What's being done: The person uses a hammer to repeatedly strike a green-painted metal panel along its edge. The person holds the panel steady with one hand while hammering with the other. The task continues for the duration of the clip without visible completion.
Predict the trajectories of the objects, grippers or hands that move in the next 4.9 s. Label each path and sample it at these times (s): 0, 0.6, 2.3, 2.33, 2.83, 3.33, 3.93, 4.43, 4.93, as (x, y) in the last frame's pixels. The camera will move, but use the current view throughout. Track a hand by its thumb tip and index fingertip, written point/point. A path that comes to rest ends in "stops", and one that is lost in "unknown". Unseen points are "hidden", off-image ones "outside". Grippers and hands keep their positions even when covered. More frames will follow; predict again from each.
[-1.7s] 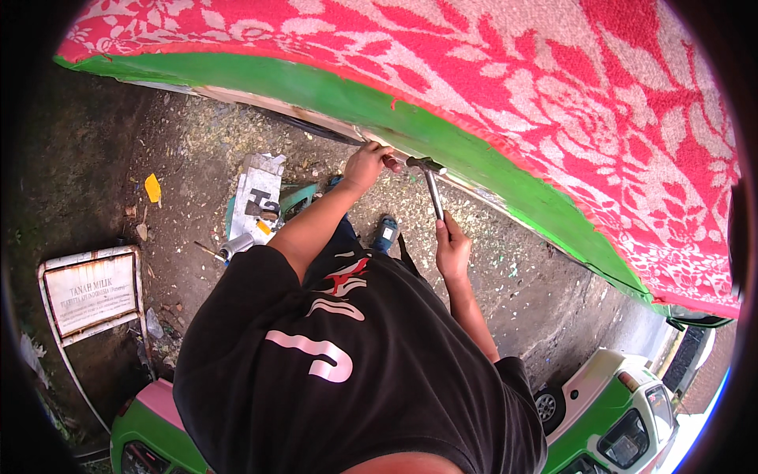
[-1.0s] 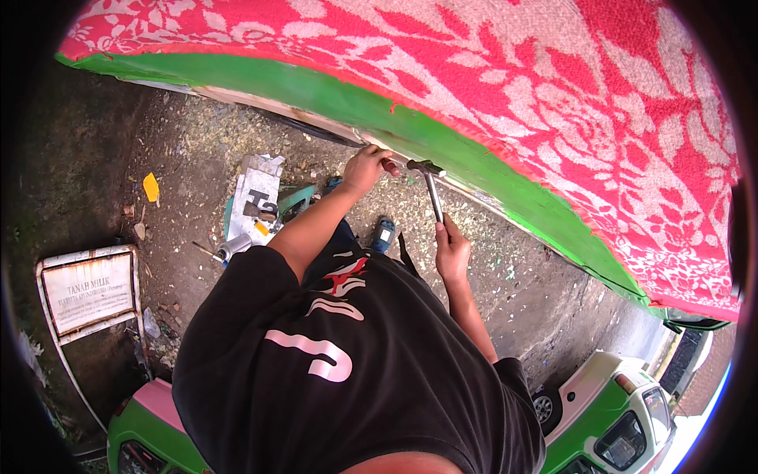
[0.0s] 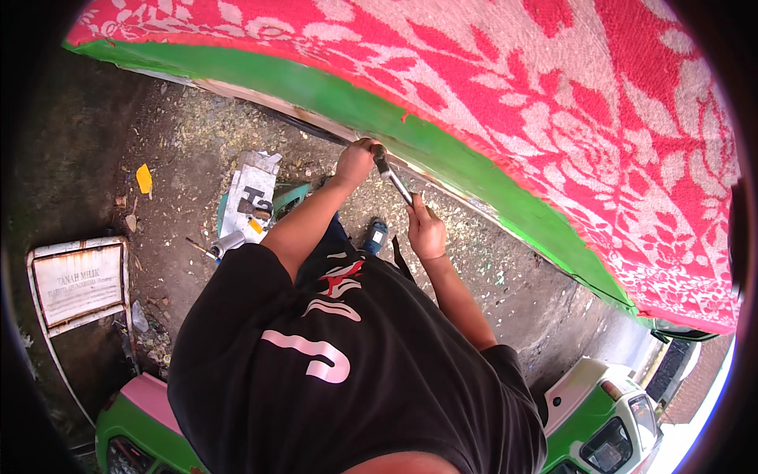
metal hammer: (397, 182) (429, 196) (437, 215) (437, 214) (434, 212) (434, 189) (410, 174) (440, 202) (437, 207)
red-handled chisel: (373, 149) (370, 167) (372, 174) (374, 173) (374, 167) (376, 151) (371, 158) (368, 176) (372, 157)
left hand: (378, 151)/(378, 146) (374, 164)/(375, 157) (377, 169)/(378, 161) (377, 170)/(379, 161) (376, 162)/(377, 156) (377, 150)/(378, 145) (372, 159)/(374, 154) (371, 172)/(374, 162) (376, 155)/(376, 150)
right hand: (413, 210)/(419, 195) (431, 226)/(436, 214) (440, 243)/(445, 237) (440, 243)/(444, 236) (437, 241)/(444, 235) (436, 221)/(441, 202) (420, 206)/(423, 182) (445, 234)/(450, 215) (444, 237)/(450, 216)

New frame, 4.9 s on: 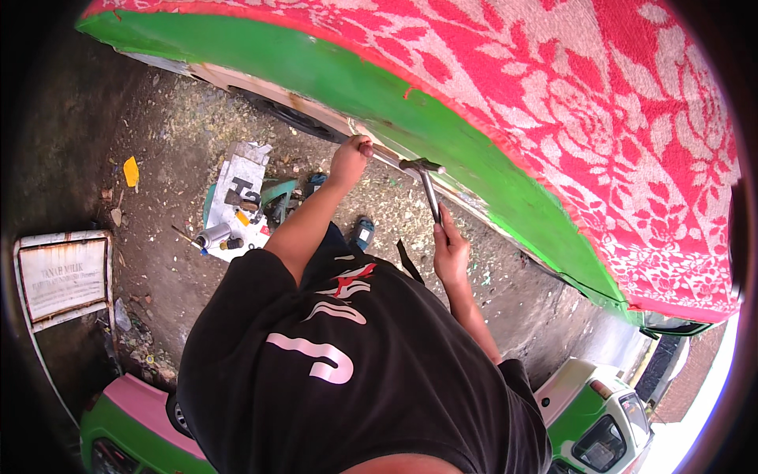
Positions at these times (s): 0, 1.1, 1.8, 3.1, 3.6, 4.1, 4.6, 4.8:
metal hammer: (430, 194) (424, 185) (416, 179) (384, 166) (423, 196) (426, 207) (422, 206) (417, 204)
red-handled chisel: (364, 148) (353, 165) (355, 151) (352, 136) (346, 185) (346, 161) (349, 159) (353, 157)
left hand: (368, 146)/(368, 142) (364, 157)/(363, 151) (365, 147)/(362, 142) (367, 141)/(365, 134) (356, 184)/(358, 175) (358, 158)/(357, 152) stops
right hand: (437, 225)/(443, 204) (429, 219)/(434, 198) (423, 214)/(428, 192) (402, 201)/(396, 176) (423, 227)/(432, 207) (427, 238)/(435, 219) (425, 237)/(432, 218) (421, 234)/(428, 215)

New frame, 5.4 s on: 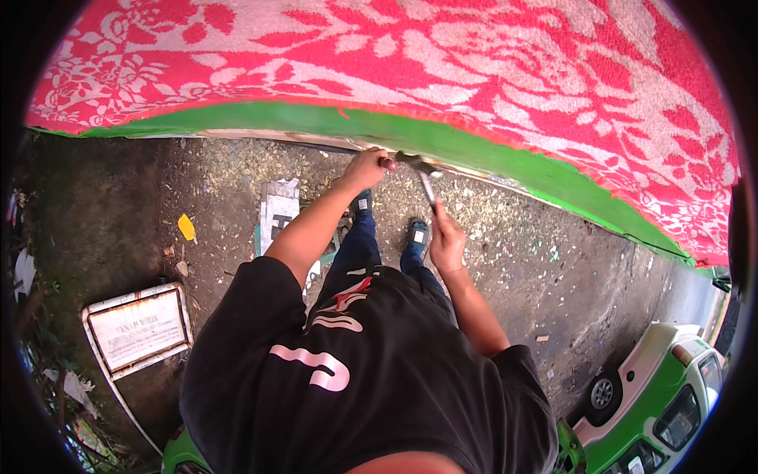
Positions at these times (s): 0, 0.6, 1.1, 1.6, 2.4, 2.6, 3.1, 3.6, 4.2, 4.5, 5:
metal hammer: (428, 188) (436, 196) (444, 207) (399, 189) (453, 195) (444, 202) (424, 237) (397, 278) (408, 286) (413, 272) (439, 230)
red-handled chisel: (385, 162) (367, 181) (366, 177) (368, 169) (350, 196) (339, 208) (319, 236) (311, 259) (317, 254) (323, 241) (357, 198)
left hand: (384, 163)/(386, 159) (380, 179)/(369, 177) (379, 170)/(370, 171) (376, 167)/(373, 170) (360, 188)/(354, 191) (349, 199)/(343, 202) (328, 229)/(326, 229) (321, 257)/(315, 257) (326, 251)/(327, 248) (333, 236)/(333, 234) (364, 193)/(362, 189)
right hand: (434, 219)/(437, 197) (441, 219)/(447, 209) (447, 230)/(453, 227) (416, 214)/(419, 204) (452, 232)/(457, 212) (451, 234)/(455, 221) (429, 264)/(430, 270) (403, 306)/(406, 307) (411, 315)/(415, 313) (416, 302)/(418, 303) (447, 259)/(449, 272)

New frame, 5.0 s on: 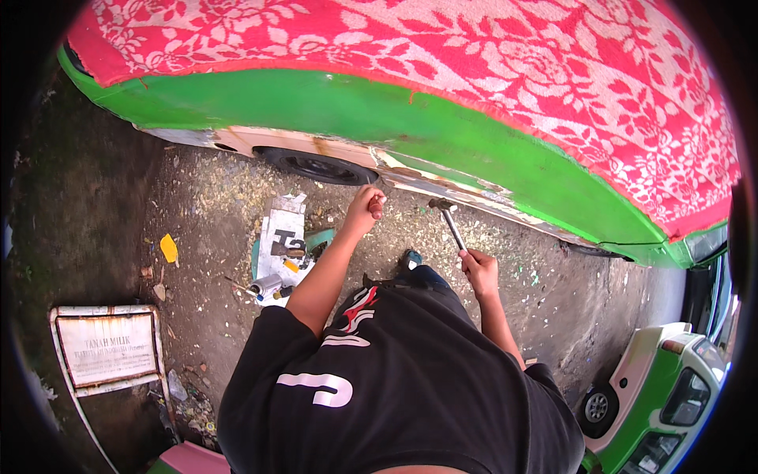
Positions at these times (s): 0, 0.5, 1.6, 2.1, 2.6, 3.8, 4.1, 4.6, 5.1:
metal hammer: (454, 228) (457, 205) (444, 204) (461, 194) (464, 200) (449, 206) (446, 208) (443, 209) (430, 200)
red-handled chisel: (375, 204) (382, 189) (403, 179) (406, 173) (407, 166) (376, 195) (379, 186) (378, 188) (381, 177)
left hand: (383, 199)/(380, 195) (388, 188)/(385, 178) (392, 180)/(401, 173) (393, 174)/(399, 168) (395, 168)/(399, 164) (378, 193)/(381, 188) (382, 185)/(386, 173) (382, 190)/(380, 181) (382, 176)/(384, 172)
right hand: (462, 252)/(463, 267) (470, 227)/(473, 241) (451, 231)/(450, 232) (452, 223)/(462, 206) (454, 227)/(463, 212) (449, 236)/(457, 221) (447, 239)/(453, 225) (444, 240)/(450, 224) (437, 231)/(442, 215)

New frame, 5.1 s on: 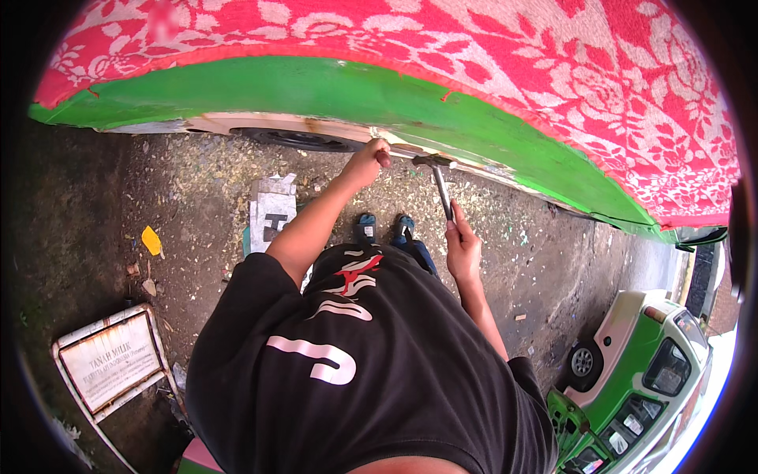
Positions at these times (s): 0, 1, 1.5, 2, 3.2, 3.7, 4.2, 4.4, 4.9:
metal hammer: (442, 190) (446, 191) (439, 195) (409, 183) (430, 191) (439, 188) (438, 194) (433, 197) (419, 202)
red-handled chisel: (381, 156) (379, 177) (377, 167) (381, 155) (379, 163) (370, 173) (374, 171) (373, 169) (366, 172)
left hand: (383, 156)/(384, 151) (381, 177)/(386, 167) (381, 166)/(382, 160) (387, 156)/(389, 151) (380, 164)/(386, 155) (373, 175)/(373, 172) (377, 172)/(378, 166) (376, 168)/(379, 162) (370, 174)/(374, 167)
right hand: (449, 224)/(454, 205) (450, 225)/(455, 206) (446, 229)/(450, 208) (426, 214)/(425, 193) (440, 223)/(442, 201) (443, 217)/(448, 198) (445, 223)/(451, 213) (441, 226)/(446, 213) (427, 229)/(432, 217)

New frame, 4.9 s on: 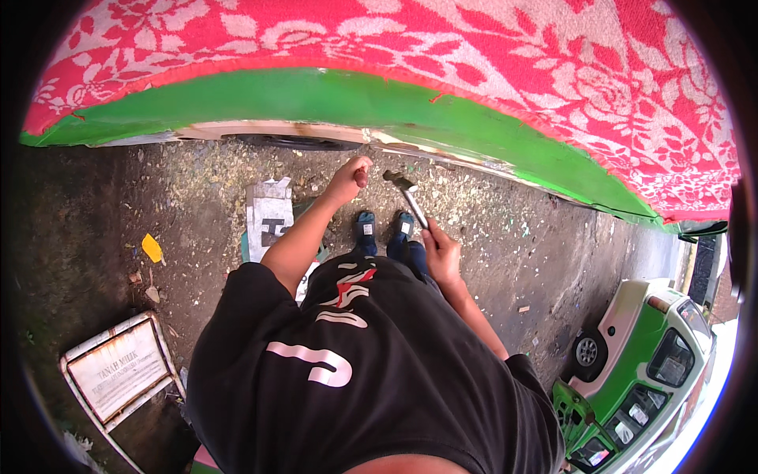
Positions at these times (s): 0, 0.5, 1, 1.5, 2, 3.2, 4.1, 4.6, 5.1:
metal hammer: (415, 206) (450, 202) (469, 199) (473, 192) (469, 187) (467, 196) (441, 223) (439, 227) (445, 218)
red-handled chisel: (360, 175) (370, 176) (382, 173) (390, 167) (392, 168) (400, 178) (407, 184) (405, 182) (413, 172)
left hand: (364, 177)/(368, 170) (372, 176)/(379, 166) (382, 174)/(390, 162) (385, 164)/(394, 154) (389, 162)/(396, 153) (390, 175)/(402, 172) (395, 177)/(400, 177) (390, 176)/(401, 172) (398, 167)/(407, 162)
right hand: (424, 233)/(428, 221) (454, 227)/(454, 230) (477, 225)/(476, 226) (484, 217)/(482, 218) (480, 212)/(479, 213) (476, 220)/(475, 222) (438, 242)/(427, 247) (435, 245)/(424, 249) (435, 231)/(423, 234)

